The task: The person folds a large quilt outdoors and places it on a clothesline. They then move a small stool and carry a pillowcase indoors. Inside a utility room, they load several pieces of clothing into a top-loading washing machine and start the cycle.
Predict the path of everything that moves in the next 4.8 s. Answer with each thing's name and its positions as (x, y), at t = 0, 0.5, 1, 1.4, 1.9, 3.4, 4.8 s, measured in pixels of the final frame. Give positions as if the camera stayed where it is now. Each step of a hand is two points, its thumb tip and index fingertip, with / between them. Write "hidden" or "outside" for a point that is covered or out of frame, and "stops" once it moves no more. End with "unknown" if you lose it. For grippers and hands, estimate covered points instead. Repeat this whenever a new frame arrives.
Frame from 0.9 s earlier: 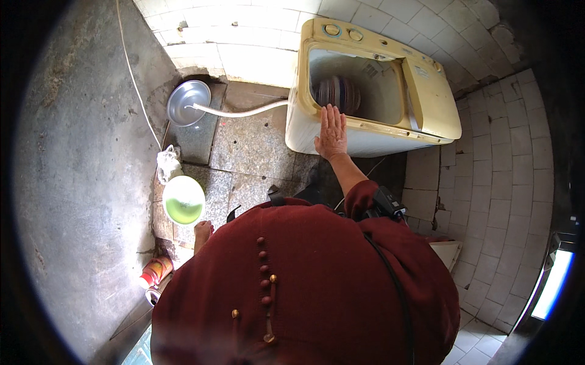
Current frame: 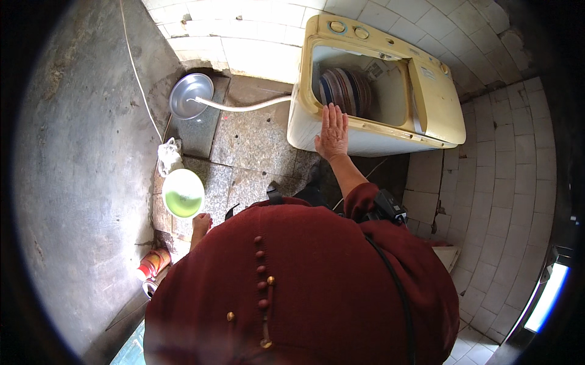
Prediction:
left hand: (209, 215)/(210, 218) (217, 215)/(219, 218) (224, 214)/(225, 216) (217, 217)/(217, 218) (214, 213)/(215, 215) (213, 204)/(214, 206) (421, 139)/(431, 125)
right hand: (318, 136)/(328, 107) (324, 142)/(332, 112) (333, 146)/(343, 117) (321, 138)/(328, 109) (319, 138)/(326, 108) (330, 183)/(335, 182) (439, 122)/(437, 118)

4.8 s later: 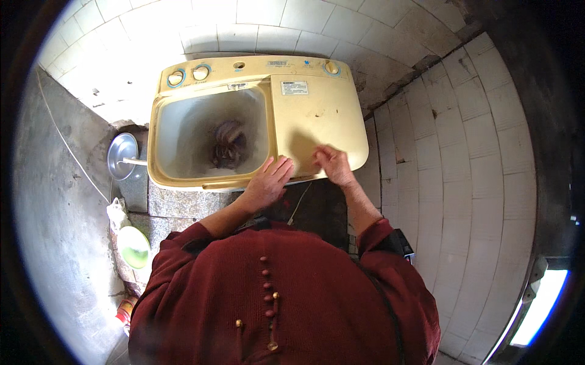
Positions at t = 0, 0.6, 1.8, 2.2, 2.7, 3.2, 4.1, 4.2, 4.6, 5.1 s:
left hand: (283, 189)/(293, 168) (292, 199)/(303, 172) (159, 255)/(150, 246) (129, 299)/(132, 304) (148, 325)/(152, 330) (169, 351)/(174, 353) (187, 364)/(191, 364) outside outside outside
right hand: (318, 154)/(316, 149) (337, 66)/(348, 62) (199, 251)/(201, 245) (135, 259)/(137, 254) (109, 244)/(110, 241) (118, 299)/(118, 297) (152, 347)/(152, 346) (156, 347)/(155, 345) (170, 346)/(165, 341) (183, 359)/(180, 355)

